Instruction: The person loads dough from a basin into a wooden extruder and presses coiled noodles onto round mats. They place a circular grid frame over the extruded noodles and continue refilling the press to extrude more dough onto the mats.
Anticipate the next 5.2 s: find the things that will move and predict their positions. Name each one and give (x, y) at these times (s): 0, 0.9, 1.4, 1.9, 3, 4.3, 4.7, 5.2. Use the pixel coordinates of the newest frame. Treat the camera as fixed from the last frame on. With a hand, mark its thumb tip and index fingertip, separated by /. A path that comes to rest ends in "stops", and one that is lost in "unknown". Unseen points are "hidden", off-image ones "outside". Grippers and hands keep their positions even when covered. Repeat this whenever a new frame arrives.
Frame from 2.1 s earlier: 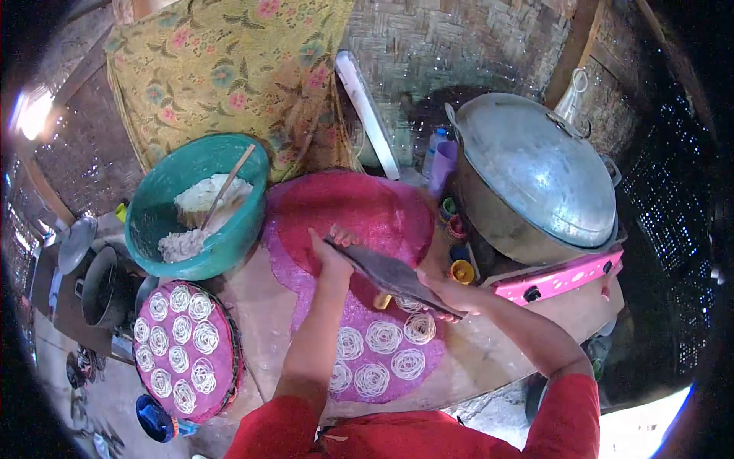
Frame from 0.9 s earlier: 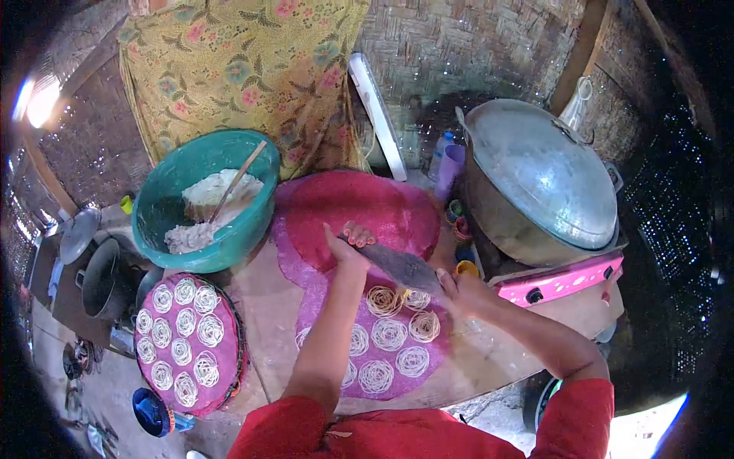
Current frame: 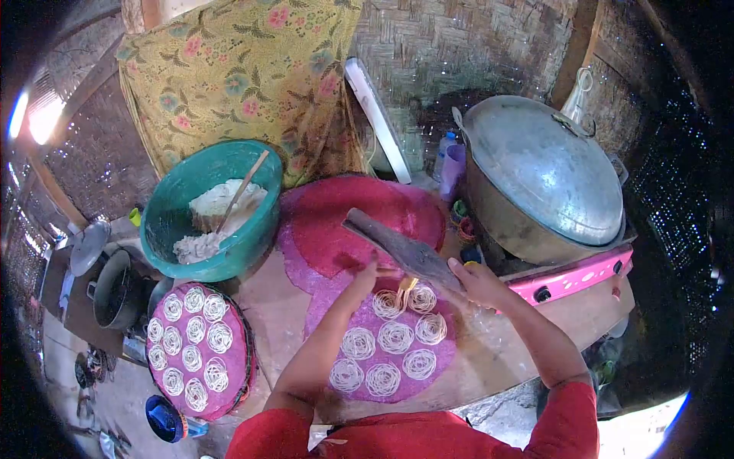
wooden press plunger with white piston: (415, 255) (415, 248) (429, 254) (443, 288) (409, 400) hidden hidden hidden
wooden extruder with brass barrel: (411, 275) (409, 266) (420, 275) (428, 308) (394, 408) (127, 168) (139, 178) (151, 174)
wooden spatula: (242, 189) (242, 189) (242, 189) (242, 189) (242, 189) (237, 196) (218, 192) (215, 224)
left hand: (374, 255)/(392, 266) (381, 274)/(383, 271) (388, 323)/(379, 291) (390, 327)/(380, 291) (402, 411)/(414, 396) (137, 157)/(125, 154) (145, 169)/(134, 167) (149, 165)/(147, 167)
right hand: (451, 262)/(456, 287) (448, 258)/(455, 280) (469, 273)/(469, 295) (487, 310)/(475, 321) (367, 395)/(346, 345) (239, 195)/(236, 191) (216, 197)/(215, 200) (206, 230)/(211, 228)

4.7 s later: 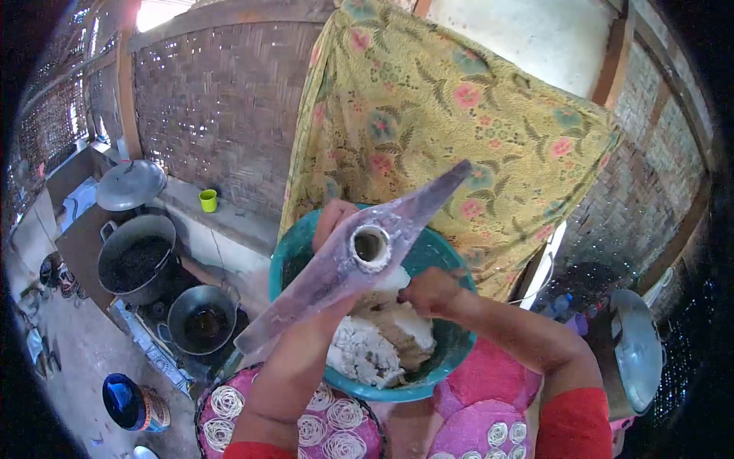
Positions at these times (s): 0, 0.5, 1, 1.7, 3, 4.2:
wooden extruder with brass barrel: (367, 247) (378, 246) (403, 261) (410, 278) (382, 256) (431, 295)
wooden spatula: (413, 294) (390, 326) (455, 328) (489, 304) (389, 253) (467, 302)
left hand: (387, 242)/(370, 224) (380, 229)/(372, 229) (416, 264)/(406, 245) (415, 290)/(412, 265) (377, 233)/(386, 230) (434, 296)/(424, 278)
right hand: (417, 304)/(406, 301) (380, 331)/(379, 327) (482, 336)/(469, 330) (473, 311)/(481, 305) (437, 329)/(433, 288) (511, 330)/(496, 328)

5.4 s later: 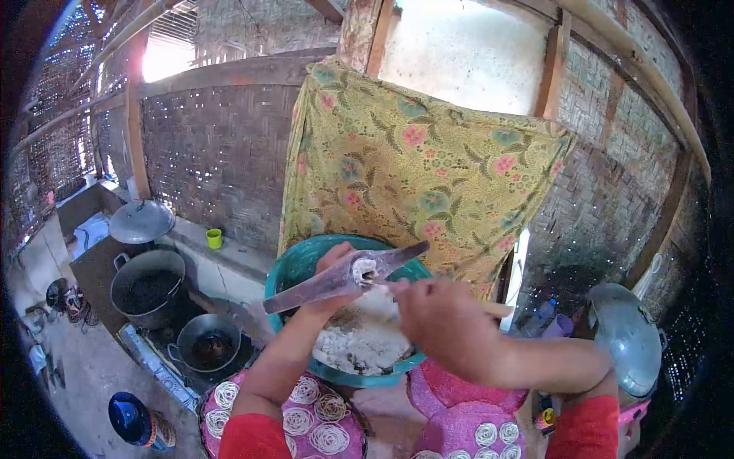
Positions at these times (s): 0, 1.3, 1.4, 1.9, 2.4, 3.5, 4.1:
wooden press plunger with white piston: hidden (347, 331) (385, 399) (537, 445) (530, 458) (498, 411) (513, 408)
wooden extruder with brass barrel: (360, 272) (190, 276) (221, 300) (433, 440) outside (487, 429) (501, 422)
wooden spatula: (419, 293) (407, 316) stops
left hand: (374, 280)/(363, 267) (239, 274)/(246, 264) (263, 315)/(275, 315) (442, 447)/(436, 439) outside (476, 374)/(446, 371) (493, 366)/(461, 366)
right hand: (424, 304)/(424, 294) (438, 348)/(422, 334) (451, 377)/(406, 388) (546, 447)/(526, 439) outside/(549, 442) (521, 429)/(508, 448) (530, 429)/(525, 447)

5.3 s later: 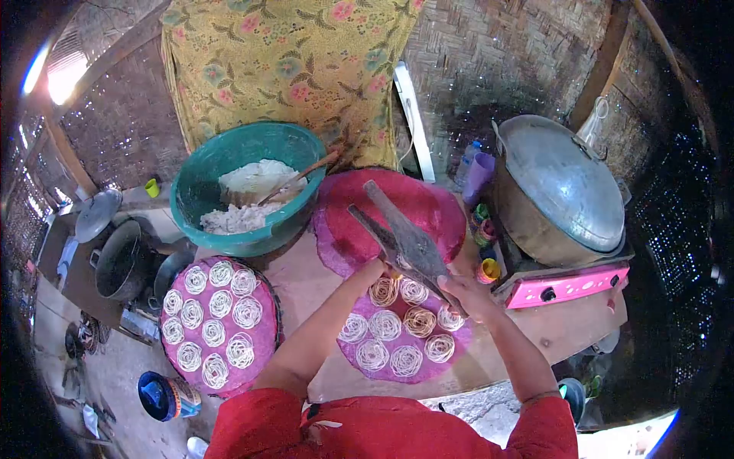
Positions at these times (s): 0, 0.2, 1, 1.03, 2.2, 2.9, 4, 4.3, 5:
wooden press plunger with white piston: (415, 242) (417, 239) (382, 257) (380, 265) (281, 365) (399, 315) (378, 310) (378, 302) (399, 312)
wooden extruder with brass barrel: (401, 262) (402, 256) (375, 274) (371, 280) (272, 335) (382, 343) (369, 331) (370, 322) (393, 332)
round pink mat with noodle coils: (403, 324) (403, 324) (403, 324) (403, 324) (421, 331) (406, 337) stops
left hand: (398, 263)/(405, 267) (399, 260)/(406, 264) (341, 231)/(330, 214) (326, 215)/(324, 205) (242, 334)/(206, 281) (312, 258)/(344, 249) (296, 253)/(319, 258) (293, 246)/(317, 252) (314, 256)/(328, 266)
right hand: (441, 278)/(441, 295) (442, 274)/(439, 291) (416, 299)/(421, 282) (411, 304)/(417, 281) (448, 387)/(454, 363) (444, 332)/(424, 353) (417, 318)/(413, 353) (416, 316)/(419, 351) (426, 301)/(398, 331)

